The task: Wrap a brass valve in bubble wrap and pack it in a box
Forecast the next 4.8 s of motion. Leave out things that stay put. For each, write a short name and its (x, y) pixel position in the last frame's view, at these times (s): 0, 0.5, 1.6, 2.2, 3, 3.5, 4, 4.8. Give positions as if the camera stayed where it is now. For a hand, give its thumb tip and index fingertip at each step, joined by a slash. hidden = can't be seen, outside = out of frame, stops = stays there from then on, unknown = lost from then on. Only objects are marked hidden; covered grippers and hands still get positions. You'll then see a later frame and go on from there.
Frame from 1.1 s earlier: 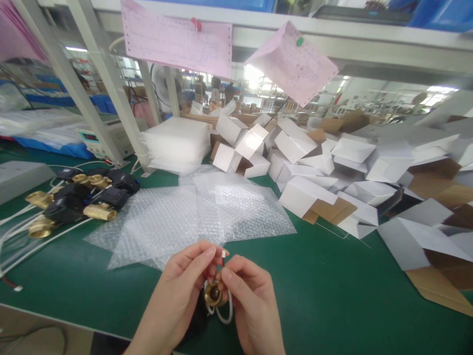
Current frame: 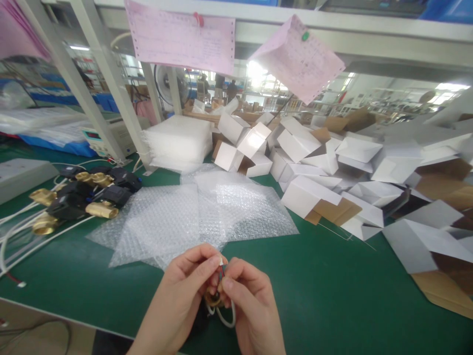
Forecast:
brass valve with black actuator and white cable: (206, 307) (208, 305) (212, 311) (208, 313) (202, 295) (210, 307) (210, 305) (212, 315)
left hand: (227, 258)/(220, 269) (229, 262)/(218, 266) (228, 257)/(219, 275) (228, 259)/(214, 279) (224, 261)/(220, 287) (228, 259)/(220, 279) (221, 259)/(220, 280) (223, 281)/(220, 288)
right hand: (222, 280)/(223, 297) (231, 279)/(217, 294) (219, 286)/(215, 296) (221, 287)/(217, 302) (225, 275)/(221, 285) (223, 280)/(221, 290) (229, 277)/(224, 295) (232, 285)/(220, 292)

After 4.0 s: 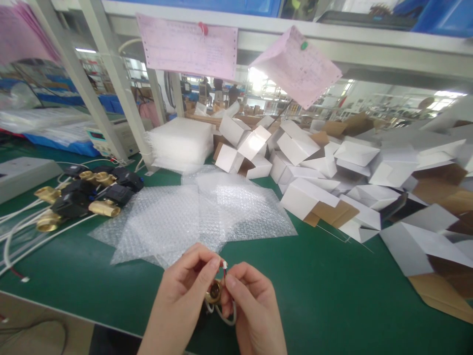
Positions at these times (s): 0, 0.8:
brass valve with black actuator and white cable: (210, 299) (212, 308)
left hand: (221, 256)/(220, 277) (223, 277)/(220, 283)

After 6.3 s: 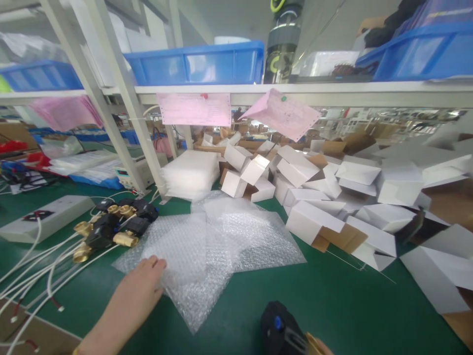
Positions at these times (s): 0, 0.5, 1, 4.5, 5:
brass valve with black actuator and white cable: hidden hidden (261, 310) (252, 304) (264, 310)
bubble wrap bag: (174, 248) (170, 259) (199, 286) (274, 330) (283, 321)
bubble wrap bag: (197, 279) (197, 279) (175, 292) (227, 271) (227, 271)
bubble wrap bag: (137, 256) (137, 256) (141, 278) (201, 254) (201, 254)
left hand: (155, 284)/(169, 272) (157, 305)/(169, 295) (229, 314)/(230, 335) unknown

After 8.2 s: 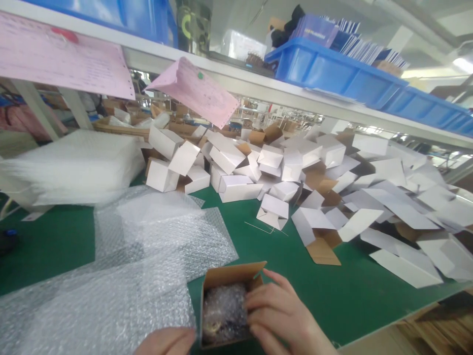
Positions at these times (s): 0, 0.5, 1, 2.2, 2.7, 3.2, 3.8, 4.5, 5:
small white cardboard box: (229, 308) (228, 318) (228, 326) hidden hidden hidden hidden hidden hidden
brass valve with black actuator and white cable: outside outside outside outside outside outside (1, 334) outside outside
bubble wrap bag: (118, 314) (118, 314) (118, 314) hidden hidden (131, 316) (217, 260) (226, 268) (226, 268)
bubble wrap bag: (30, 320) (30, 320) (30, 320) (30, 320) (30, 320) hidden (120, 270) (130, 297) (130, 297)
right hand: (239, 335)/(244, 328) (232, 321)/(221, 302) outside/(221, 323) unknown

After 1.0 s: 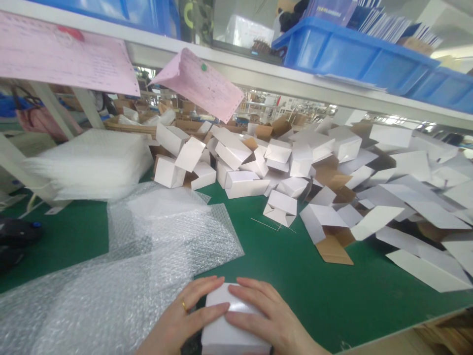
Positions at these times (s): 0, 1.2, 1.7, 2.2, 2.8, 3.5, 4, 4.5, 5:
brass valve with black actuator and white cable: outside outside outside outside (35, 313) outside outside outside outside
bubble wrap bag: (111, 311) hidden hidden (142, 306) (222, 256) (231, 264) stops
bubble wrap bag: (26, 320) (26, 320) (26, 320) outside (132, 262) (138, 289) stops

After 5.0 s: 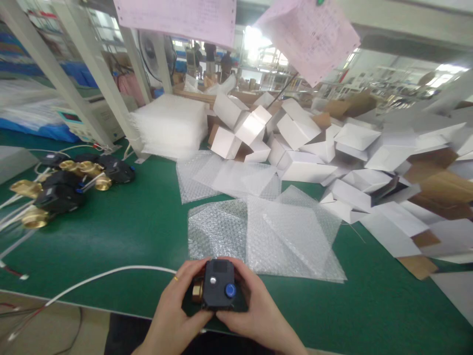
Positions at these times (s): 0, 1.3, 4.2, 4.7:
brass valve with black actuator and white cable: (217, 285) (241, 279) (205, 291) (218, 271)
left hand: (201, 300)/(210, 265) (222, 289)/(222, 263) (199, 265)/(206, 256) (208, 254)/(227, 263)
right hand: (219, 314)/(216, 264) (251, 259)/(220, 273) unknown

